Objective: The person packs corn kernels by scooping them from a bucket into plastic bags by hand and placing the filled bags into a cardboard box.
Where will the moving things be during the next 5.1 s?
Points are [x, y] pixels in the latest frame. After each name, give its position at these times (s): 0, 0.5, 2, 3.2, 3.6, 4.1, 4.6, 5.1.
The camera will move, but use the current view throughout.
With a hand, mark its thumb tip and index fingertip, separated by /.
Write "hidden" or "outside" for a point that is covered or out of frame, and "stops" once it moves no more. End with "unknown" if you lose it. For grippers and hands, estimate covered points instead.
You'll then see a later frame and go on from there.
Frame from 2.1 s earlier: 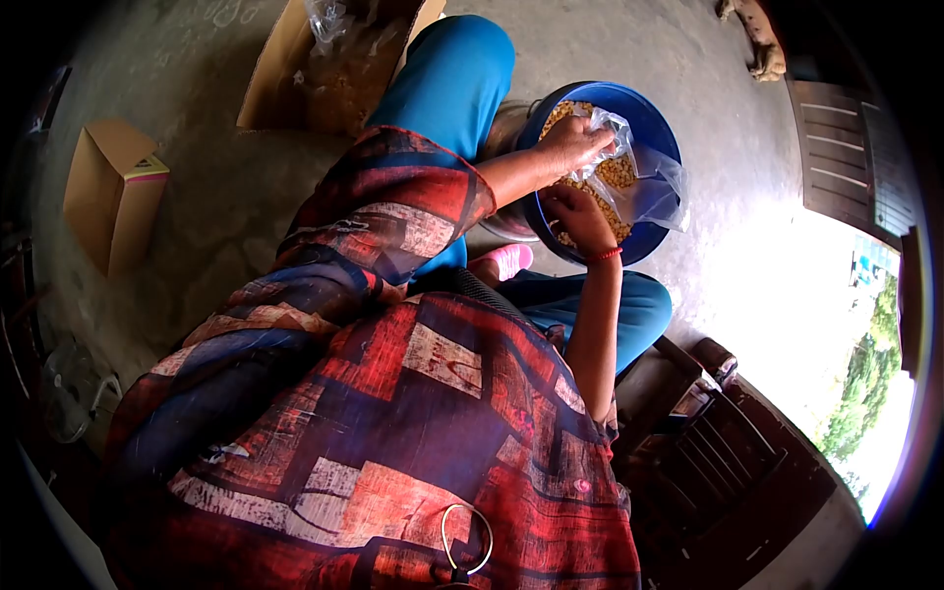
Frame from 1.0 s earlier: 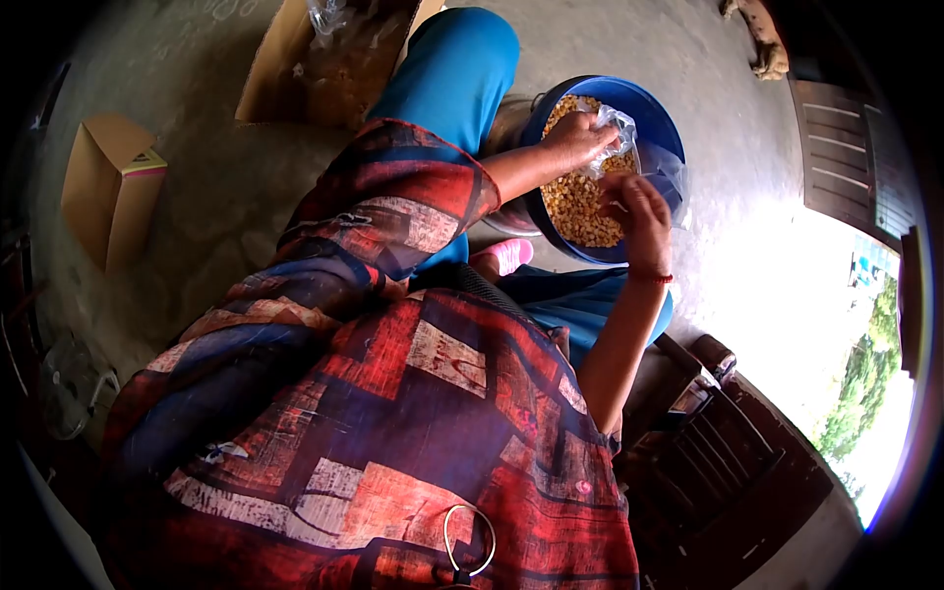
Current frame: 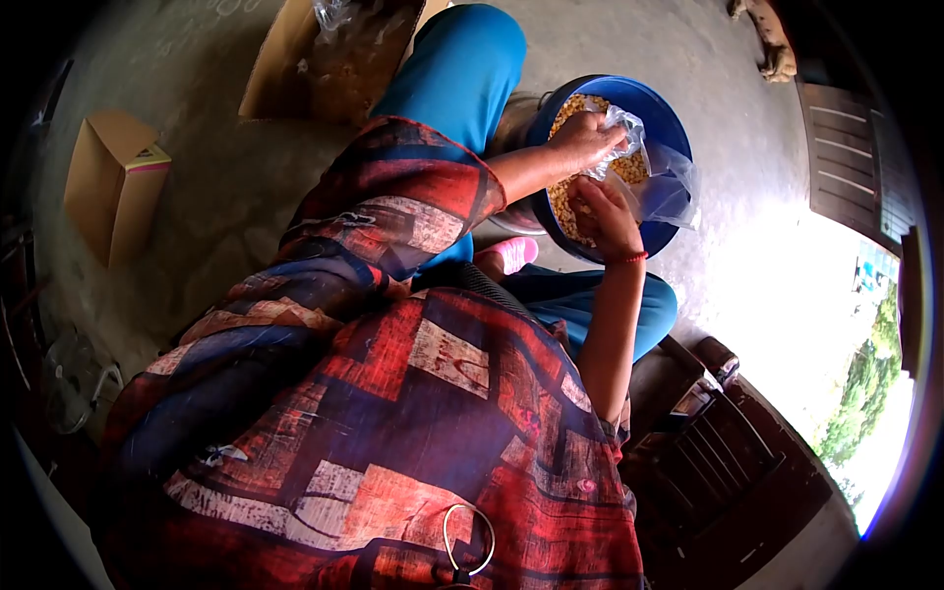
right hand: [583, 184]/[573, 195] [644, 159]/[631, 158] [575, 174]/[582, 174] [681, 167]/[670, 169] [679, 179]/[664, 163] [636, 182]/[617, 179] [570, 203]/[571, 203] [564, 190]/[575, 184]

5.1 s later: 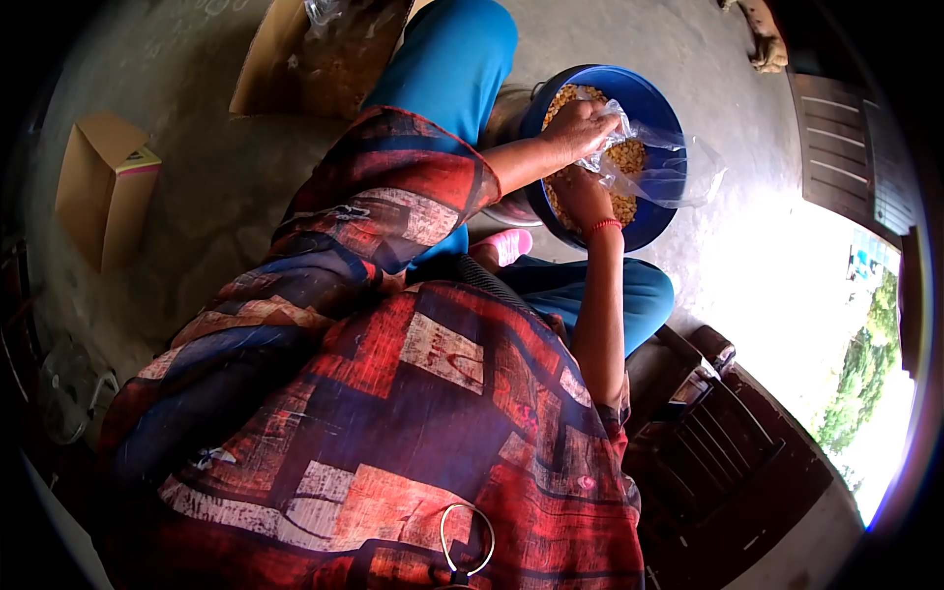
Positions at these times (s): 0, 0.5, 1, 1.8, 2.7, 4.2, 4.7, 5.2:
clear plastic bag of corn kernels: [633, 158] [633, 156] [633, 152] [621, 142] [623, 149] stops
right hand: [558, 179]/[569, 174] [536, 178]/[534, 175] [599, 162]/[580, 165] [659, 148]/[649, 143] [682, 179]/[660, 169] [532, 173]/[525, 151] [551, 172]/[541, 168] [608, 167]/[593, 176]

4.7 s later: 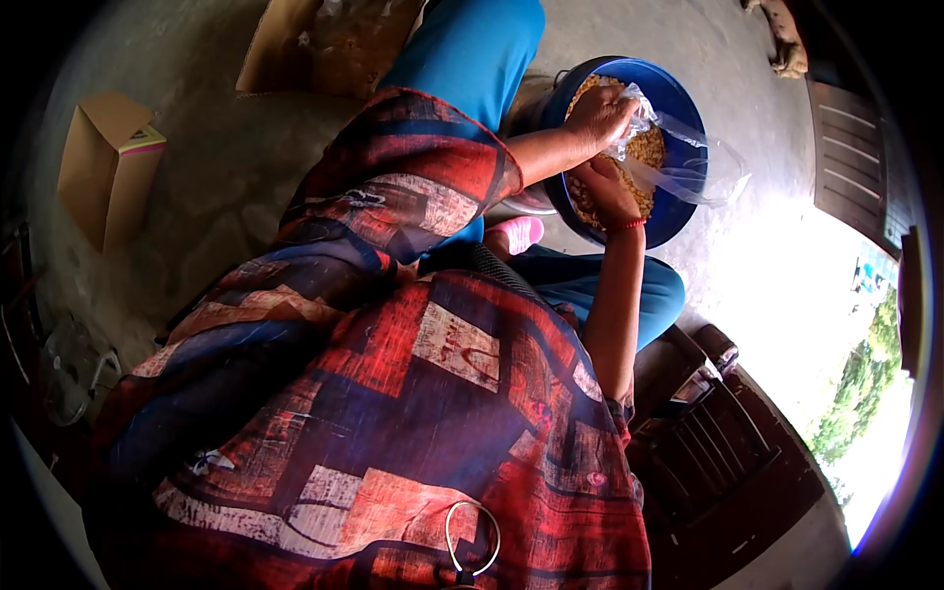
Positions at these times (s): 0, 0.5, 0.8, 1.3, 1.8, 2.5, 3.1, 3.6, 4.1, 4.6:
clear plastic bag of corn kernels: [651, 150] [650, 149] [648, 146] [647, 146] [646, 153] [632, 143] [660, 187] [663, 157] stops
left hand: [638, 99]/[638, 119] [639, 101]/[635, 121] [634, 101]/[635, 118] [636, 100]/[636, 119] [639, 102]/[639, 120] [624, 99]/[629, 114] [638, 96]/[634, 114] [623, 36]/[612, 50] [648, 60]/[650, 73] [647, 82]/[650, 95]
right hand: [570, 162]/[559, 158] [630, 162]/[615, 171] [689, 153]/[675, 151] [698, 164]/[689, 147] [607, 187]/[594, 182] [644, 155]/[694, 146] [707, 261]/[707, 244] [708, 260]/[713, 238] [685, 229]/[727, 224] [685, 223]/[730, 206]

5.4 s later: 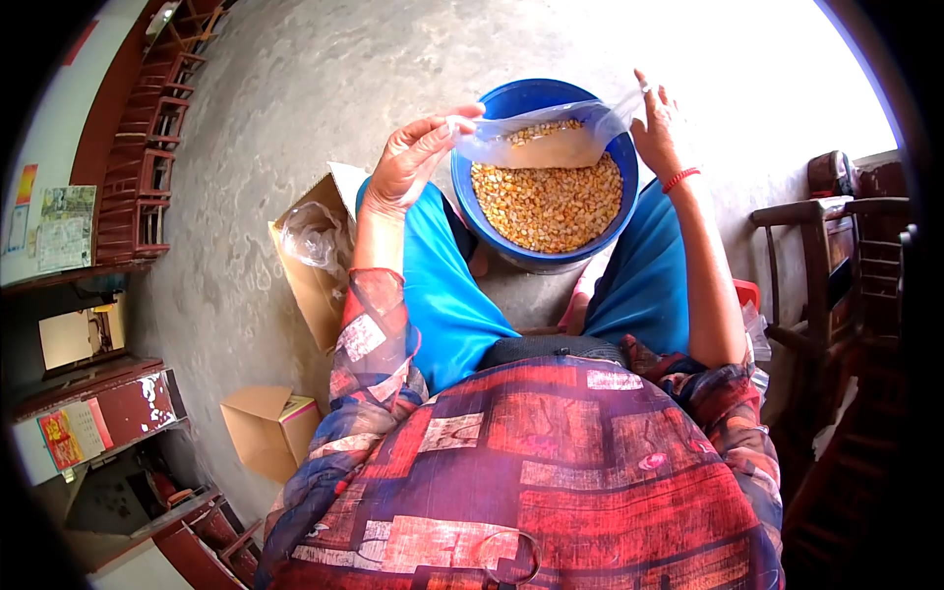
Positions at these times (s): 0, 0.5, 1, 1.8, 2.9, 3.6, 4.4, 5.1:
left hand: [445, 130]/[460, 127] [431, 134]/[438, 111] [420, 139]/[426, 113] [476, 161]/[463, 170] [465, 155]/[452, 157] [469, 148]/[484, 132] [463, 151]/[461, 147] [474, 152]/[489, 154]
right hand: [645, 121]/[640, 72] [616, 198]/[606, 207] [644, 159]/[640, 107] [637, 162]/[644, 169] [636, 161]/[641, 168] [637, 161]/[643, 170] [637, 161]/[643, 169] [635, 161]/[646, 183]

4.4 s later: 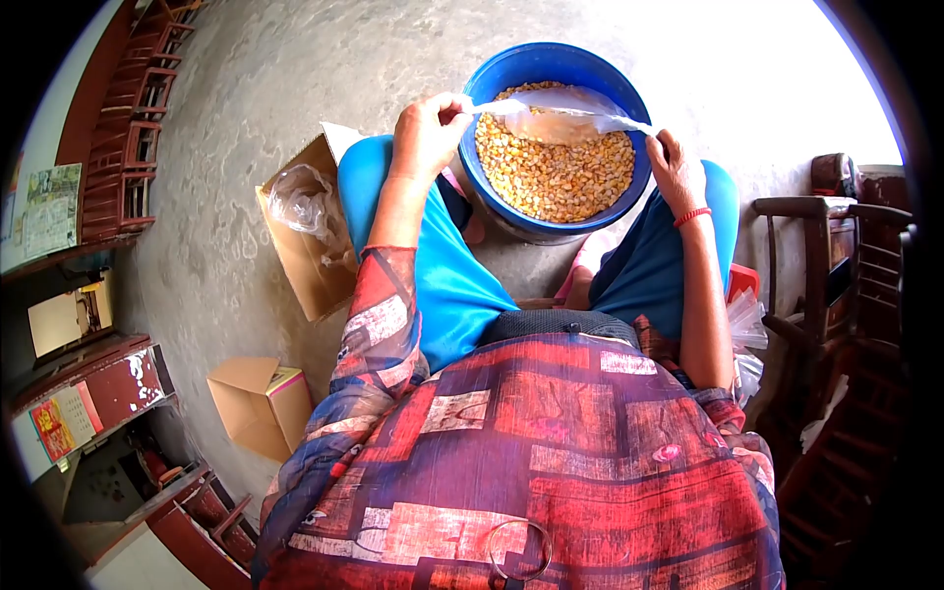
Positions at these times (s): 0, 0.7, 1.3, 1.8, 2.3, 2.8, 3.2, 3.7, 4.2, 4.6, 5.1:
clear plastic bag of corn kernels: [558, 117] [560, 116] [559, 118] [557, 110] [550, 115] [554, 117] [553, 122] [555, 121] [559, 127] [544, 135] [546, 186]
left hand: [469, 115]/[467, 112] [484, 116]/[500, 119] [482, 111]/[495, 82] [466, 95]/[468, 61] [459, 102]/[454, 84] [508, 135]/[507, 133] [547, 197]/[554, 192] [547, 194]/[550, 188] [522, 158]/[524, 109] [548, 181]/[534, 107] [582, 172]/[586, 142]
right hand: [650, 138]/[655, 146] [648, 138]/[657, 162] [642, 150]/[660, 176] [657, 128]/[653, 81] [650, 152]/[662, 166] [580, 184]/[574, 169] [540, 204]/[548, 176] [551, 202]/[552, 179] [562, 193]/[568, 189] [557, 146]/[559, 146] [533, 168]/[542, 167]

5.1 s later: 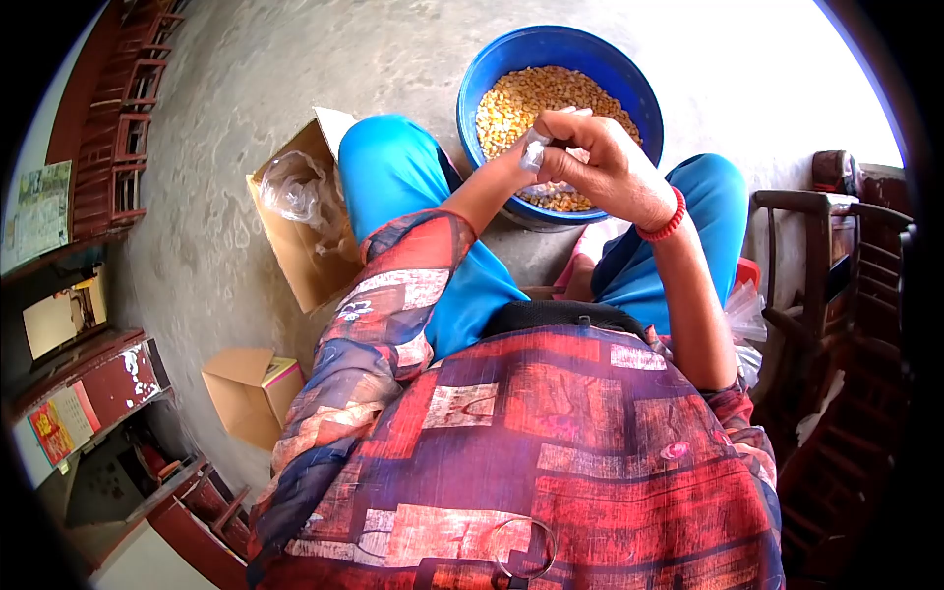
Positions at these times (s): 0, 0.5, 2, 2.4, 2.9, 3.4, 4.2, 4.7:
clear plastic bag of corn kernels: [549, 174] [576, 160] [566, 176] [562, 202] [563, 188] [548, 162] [305, 129] [321, 246]
left hand: [585, 160]/[589, 129] [594, 133]/[609, 145] [555, 87]/[563, 129] [581, 116]/[563, 172] [569, 96]/[574, 125] [530, 73]/[549, 107] [193, 103]/[229, 110] [294, 227]/[308, 236]
right hand: [537, 155]/[546, 155] [680, 99]/[670, 83] [595, 122]/[562, 139] [554, 146]/[535, 155] [567, 123]/[549, 135] [592, 117]/[575, 118] [589, 115]/[557, 129] [580, 119]/[553, 134]

